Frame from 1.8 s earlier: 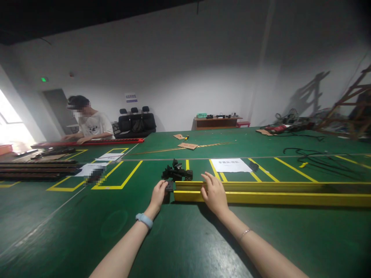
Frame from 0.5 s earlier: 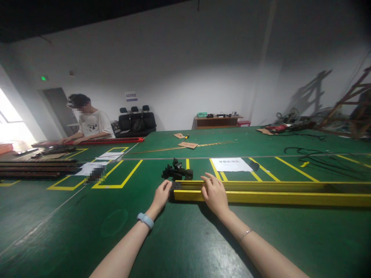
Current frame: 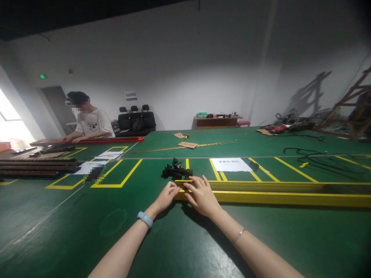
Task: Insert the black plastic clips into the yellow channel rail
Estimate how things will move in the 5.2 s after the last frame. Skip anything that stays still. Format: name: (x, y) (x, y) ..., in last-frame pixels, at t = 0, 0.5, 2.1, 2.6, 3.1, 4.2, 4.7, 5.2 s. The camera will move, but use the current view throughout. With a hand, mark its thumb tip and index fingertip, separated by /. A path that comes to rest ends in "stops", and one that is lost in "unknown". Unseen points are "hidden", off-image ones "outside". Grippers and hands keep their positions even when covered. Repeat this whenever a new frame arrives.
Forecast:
black plastic clip: (183, 187) (189, 186) (267, 186) (274, 187) stops
black plastic clip: (253, 166) (253, 166) (253, 166) (253, 166) (242, 167) (174, 185) (166, 185) (170, 187)
left hand: (180, 187)/(183, 191) (183, 195)/(179, 177) (182, 195)/(179, 179) (182, 195)/(179, 179) (182, 195)/(180, 179) (173, 182)/(175, 181) (166, 180)/(166, 181) (169, 183)/(169, 186)
right hand: (188, 193)/(186, 185) (191, 189)/(193, 189) (269, 187)/(261, 181) unknown

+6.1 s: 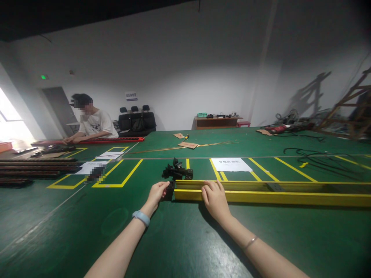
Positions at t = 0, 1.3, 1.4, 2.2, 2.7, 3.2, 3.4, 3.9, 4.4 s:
black plastic clip: (171, 188) (171, 186) (172, 186) (172, 186) (172, 186) (181, 185) (184, 185) (183, 185) (227, 185)
left hand: (170, 182)/(170, 187) (171, 181)/(170, 186) (171, 182)/(170, 186) (171, 182)/(171, 186) (172, 182)/(171, 187) (174, 183)/(177, 190) (176, 183)/(179, 187) (184, 195)/(181, 179) (184, 196)/(181, 179)
right hand: (205, 189)/(202, 191) (205, 189)/(202, 192) (205, 189)/(202, 192) (205, 189)/(202, 192) (204, 189)/(202, 192) (204, 189)/(202, 192) (204, 189)/(202, 191) (181, 190)/(182, 188) (221, 183)/(223, 186)

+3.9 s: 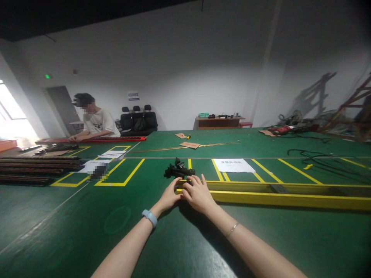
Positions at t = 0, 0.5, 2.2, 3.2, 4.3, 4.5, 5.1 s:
black plastic clip: (187, 185) (231, 186) hidden hidden hidden hidden hidden
black plastic clip: hidden hidden hidden (190, 174) (180, 183) (178, 183) (171, 182)
left hand: (186, 196)/(183, 179) (187, 196)/(183, 179) (187, 197)/(183, 179) (187, 196)/(184, 179) (179, 186)/(180, 183) (178, 184)/(177, 180) (170, 179)/(170, 181)
right hand: (184, 190)/(184, 188) (224, 184)/(226, 187) unknown

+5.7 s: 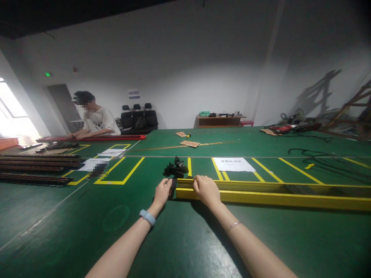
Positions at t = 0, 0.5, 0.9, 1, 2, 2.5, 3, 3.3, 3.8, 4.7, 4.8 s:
black plastic clip: (173, 185) (173, 184) (174, 184) (174, 184) (174, 185) (173, 186) (186, 183) (185, 184) (187, 185) (211, 184) (215, 184)
left hand: (172, 180)/(173, 185) (171, 180)/(172, 184) (172, 180)/(172, 184) (172, 180)/(172, 184) (171, 179)/(173, 184) (170, 179)/(172, 184) (174, 181)/(179, 188) (176, 182)/(178, 182) (183, 191)/(180, 177) stops
right hand: (196, 180)/(196, 182) (196, 180)/(196, 182) (196, 180)/(196, 182) (196, 180)/(196, 182) (196, 180)/(196, 182) (196, 180)/(196, 182) (196, 180)/(196, 183) (190, 184)/(188, 180) (185, 193)/(186, 185) (214, 182)/(208, 179) (220, 183)/(212, 179)

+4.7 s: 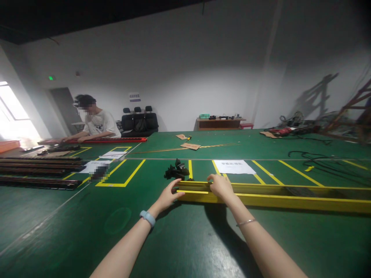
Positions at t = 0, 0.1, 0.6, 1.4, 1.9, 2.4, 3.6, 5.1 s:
black plastic clip: hidden hidden hidden hidden hidden (186, 177) (177, 182) (174, 187)
left hand: (184, 193)/(182, 180) (184, 193)/(182, 180) (183, 193)/(182, 180) (183, 193)/(182, 180) (184, 193)/(182, 180) (184, 193)/(182, 180) (179, 185)/(179, 180) (172, 184)/(174, 187)
right hand: (214, 185)/(208, 182) (220, 185)/(213, 181) (236, 186)/(231, 185) (291, 191)/(281, 187) (235, 181)/(228, 178) (185, 179)/(187, 181) (179, 182)/(180, 180) (199, 180)/(200, 185)

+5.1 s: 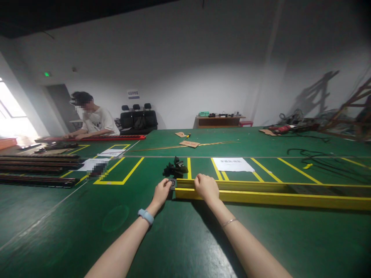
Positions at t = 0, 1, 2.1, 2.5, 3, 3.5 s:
black plastic clip: (172, 185) (172, 185) (174, 184) (175, 185) (181, 184) (202, 184)
left hand: (170, 181)/(172, 185) (171, 181)/(173, 185) (169, 180)/(173, 185) (165, 178)/(171, 184) (177, 183)/(178, 180) (180, 185)/(183, 179)
right hand: (198, 177)/(199, 183) (198, 178)/(199, 182) (198, 177)/(199, 183) (198, 178)/(198, 182) (184, 186)/(183, 184) (200, 184)/(200, 183)

